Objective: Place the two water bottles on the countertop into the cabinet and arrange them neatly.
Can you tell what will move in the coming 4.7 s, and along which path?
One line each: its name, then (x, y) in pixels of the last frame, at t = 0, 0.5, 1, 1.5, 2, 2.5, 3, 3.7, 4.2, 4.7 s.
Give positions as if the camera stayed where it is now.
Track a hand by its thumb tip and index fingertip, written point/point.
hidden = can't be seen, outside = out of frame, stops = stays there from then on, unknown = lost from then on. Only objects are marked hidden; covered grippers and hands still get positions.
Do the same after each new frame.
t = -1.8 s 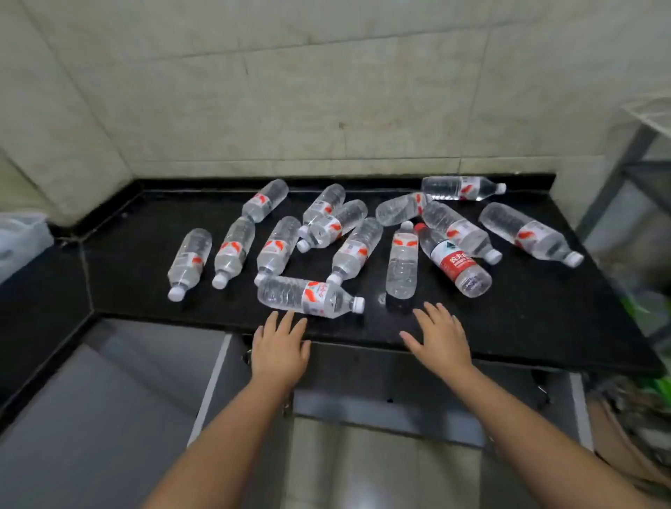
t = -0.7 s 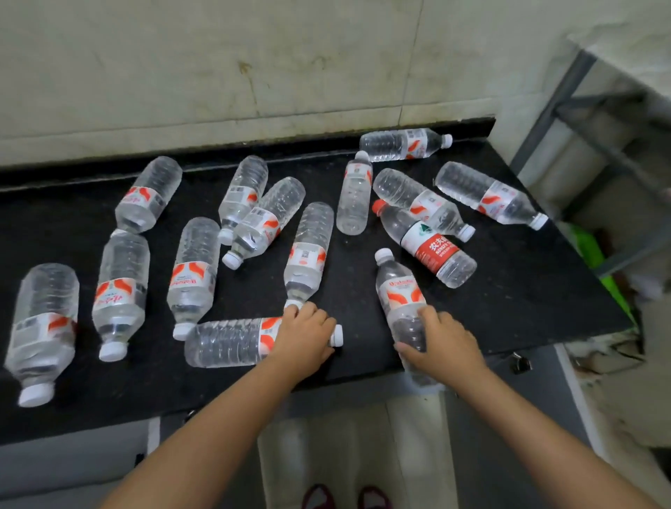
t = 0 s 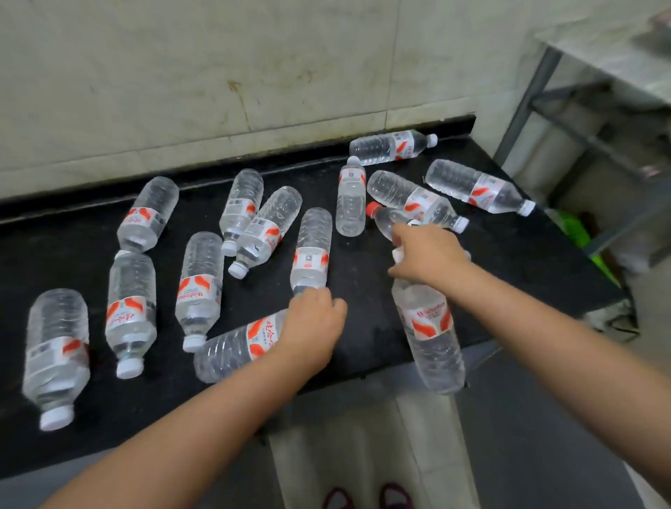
white-capped water bottle: (252, 343) (347, 435) outside (384, 400) (379, 392) stops
white-capped water bottle: (428, 325) (470, 454) (426, 411) (411, 396) (411, 385) (413, 386) (411, 386) (408, 386) (412, 386) (426, 348)
left hand: (323, 324)/(332, 298) (323, 490)/(327, 465) (429, 488)/(412, 470) (385, 396)/(377, 390) (378, 383)/(374, 361) (375, 380)/(370, 358) (380, 378)/(372, 368) (376, 379)/(371, 368) (379, 376)/(377, 357) (377, 375)/(376, 356)
right hand: (394, 265)/(397, 244) (474, 422)/(449, 390) (467, 444)/(453, 431) (419, 387)/(414, 380) (415, 371)/(409, 352) (411, 370)/(417, 362) (417, 372)/(407, 363) (415, 371)/(407, 366) (417, 368)/(417, 360) (434, 338)/(432, 328)

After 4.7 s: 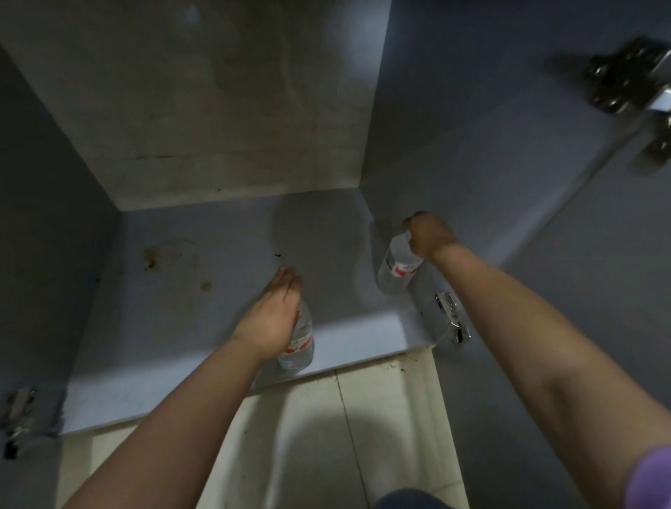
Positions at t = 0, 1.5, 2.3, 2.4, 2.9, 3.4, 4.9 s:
white-capped water bottle: (299, 341) (382, 260) (388, 229) stops
white-capped water bottle: (399, 263) (406, 256) (411, 240) stops
left hand: (294, 301)/(297, 264) (388, 230)/(393, 208) (361, 260)/(363, 237) (358, 279)/(357, 257) unknown
right hand: (416, 240)/(412, 229) (421, 242)/(425, 206) (411, 257)/(416, 215) (419, 273)/(421, 235) unknown

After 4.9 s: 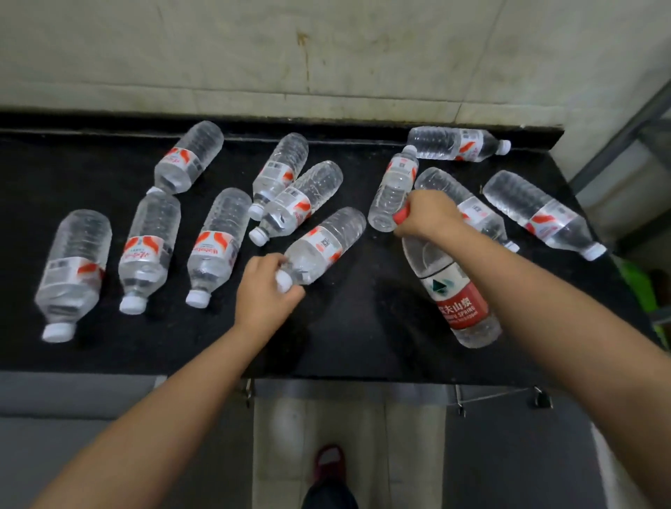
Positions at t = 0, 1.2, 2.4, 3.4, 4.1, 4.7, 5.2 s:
white-capped water bottle: (322, 248) outside (375, 383) (384, 367) (389, 356) (390, 356) (390, 350)
red-capped water bottle: (449, 287) (431, 508) (403, 358) (404, 356) (404, 356) (404, 357) (407, 350)
left hand: (298, 286)/(286, 265) outside/(380, 482) (372, 378)/(367, 352) (382, 348)/(384, 330) (380, 362)/(385, 346) (388, 355)/(389, 341) (384, 386)/(385, 374)
right hand: (398, 230)/(408, 219) (443, 497)/(436, 492) (411, 348)/(410, 343) (413, 355)/(412, 332) (411, 355)/(410, 333) (409, 358)/(409, 334) (410, 375)/(408, 353)

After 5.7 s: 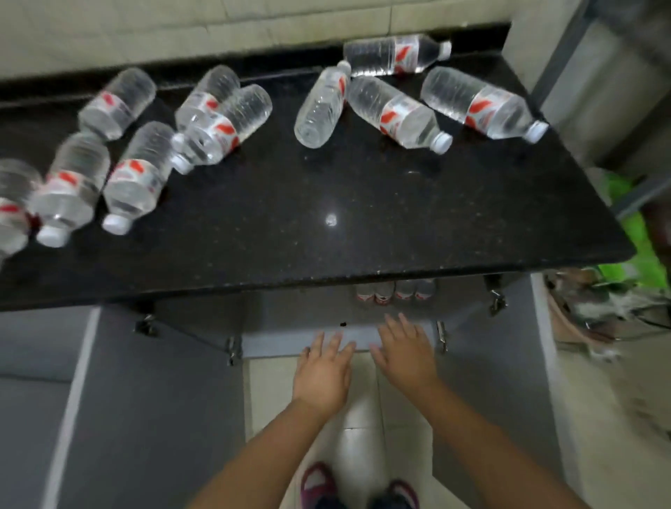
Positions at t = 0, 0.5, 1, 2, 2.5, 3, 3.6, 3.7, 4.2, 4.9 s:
white-capped water bottle: (398, 114) (398, 114) (398, 109) (367, 157) outside (306, 385) (314, 335) (313, 332) stops
white-capped water bottle: (482, 105) (482, 105) (477, 101) (491, 156) (408, 485) (334, 391) (340, 335) (340, 332) (340, 328) (340, 307)
left hand: (347, 358)/(352, 332) (350, 242)/(346, 209) (419, 133)/(439, 108) (366, 186)/(370, 160) (297, 492)/(289, 462) (277, 419)/(275, 403) (313, 324)/(309, 320) (309, 320)/(305, 314) (306, 317)/(311, 299) (307, 316)/(310, 296)
right hand: (374, 359)/(384, 365) (445, 227)/(453, 202) (506, 134)/(531, 115) (512, 198)/(492, 182) (424, 431)/(393, 426) (348, 394)/(335, 381) (341, 327)/(339, 321) (339, 321)/(339, 313) (329, 314)/(339, 302) (341, 294)/(343, 289)

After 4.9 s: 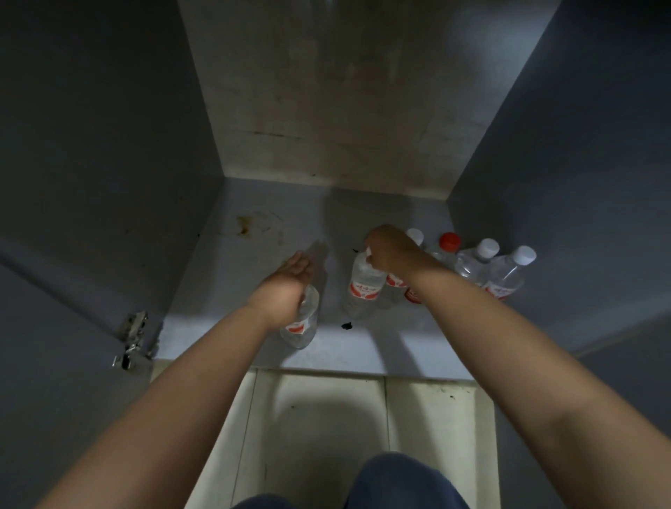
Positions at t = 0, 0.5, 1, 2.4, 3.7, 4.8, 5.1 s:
white-capped water bottle: (301, 318) (299, 316) (299, 314) (341, 275) (337, 258) stops
white-capped water bottle: (365, 283) (364, 277) (366, 277) (366, 277) (372, 264) stops
left hand: (302, 284)/(314, 248) (307, 289)/(315, 267) (300, 288)/(306, 267) (339, 249)/(340, 218) unknown
right hand: (373, 257)/(374, 252) (371, 247)/(366, 230) (381, 260)/(364, 224) (377, 267)/(359, 240) unknown

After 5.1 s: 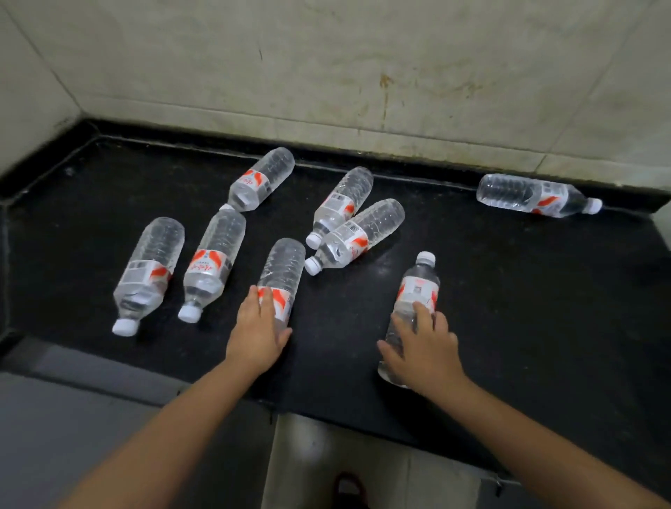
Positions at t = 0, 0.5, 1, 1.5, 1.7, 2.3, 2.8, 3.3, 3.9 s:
white-capped water bottle: (279, 283) (269, 304) (229, 372) outside outside (324, 474) (323, 427) stops
white-capped water bottle: (412, 312) (402, 338) (381, 477) outside outside (369, 490) (350, 440) (344, 435) (343, 429)
left hand: (290, 322)/(262, 282) (267, 360)/(247, 320) (211, 371)/(205, 348) outside outside (326, 454)/(316, 443) (327, 402)/(318, 390) (325, 399)/(319, 390) (314, 406)/(327, 384)
right hand: (380, 336)/(394, 317) (409, 272)/(404, 273) (379, 333)/(390, 320) outside outside (370, 468)/(374, 464) (348, 410)/(356, 399) (352, 408)/(349, 400) (351, 398)/(351, 386)

